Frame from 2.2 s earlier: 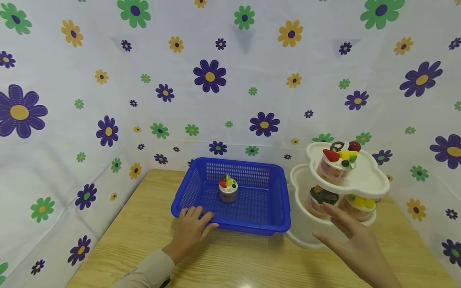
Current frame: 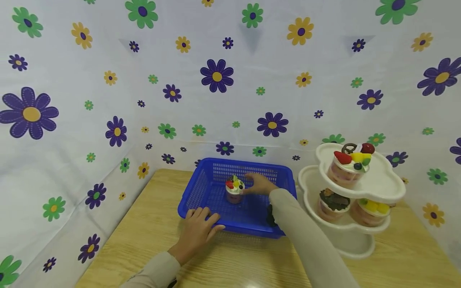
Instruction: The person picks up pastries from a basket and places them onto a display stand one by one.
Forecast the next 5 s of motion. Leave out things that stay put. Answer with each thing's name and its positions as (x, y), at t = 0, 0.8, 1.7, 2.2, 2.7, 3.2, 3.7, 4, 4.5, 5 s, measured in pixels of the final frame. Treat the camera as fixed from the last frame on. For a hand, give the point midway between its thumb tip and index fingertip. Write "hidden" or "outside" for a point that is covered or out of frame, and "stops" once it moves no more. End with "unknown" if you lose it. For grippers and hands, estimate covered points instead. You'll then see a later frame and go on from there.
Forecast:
pink dessert cup with white cream and fruit topping: (235, 190) (235, 189) (236, 190) (235, 184) (245, 187) (274, 202) (309, 229) (322, 246) (327, 252) (323, 245)
right hand: (243, 183) (239, 188) (240, 189) (239, 181) (248, 185) (276, 201) (310, 224) (324, 241) (329, 249) (325, 241)

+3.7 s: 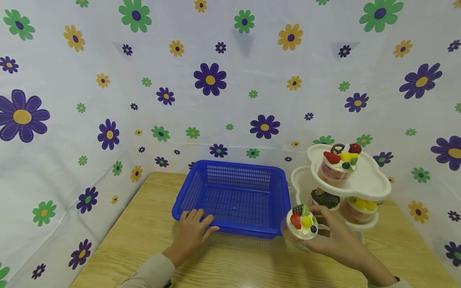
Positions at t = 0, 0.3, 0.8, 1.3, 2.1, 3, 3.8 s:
pink dessert cup with white cream and fruit topping: (301, 226) (314, 243) (318, 249) (315, 243) (313, 230) stops
right hand: (302, 222) (316, 239) (321, 247) (317, 240) (312, 228) stops

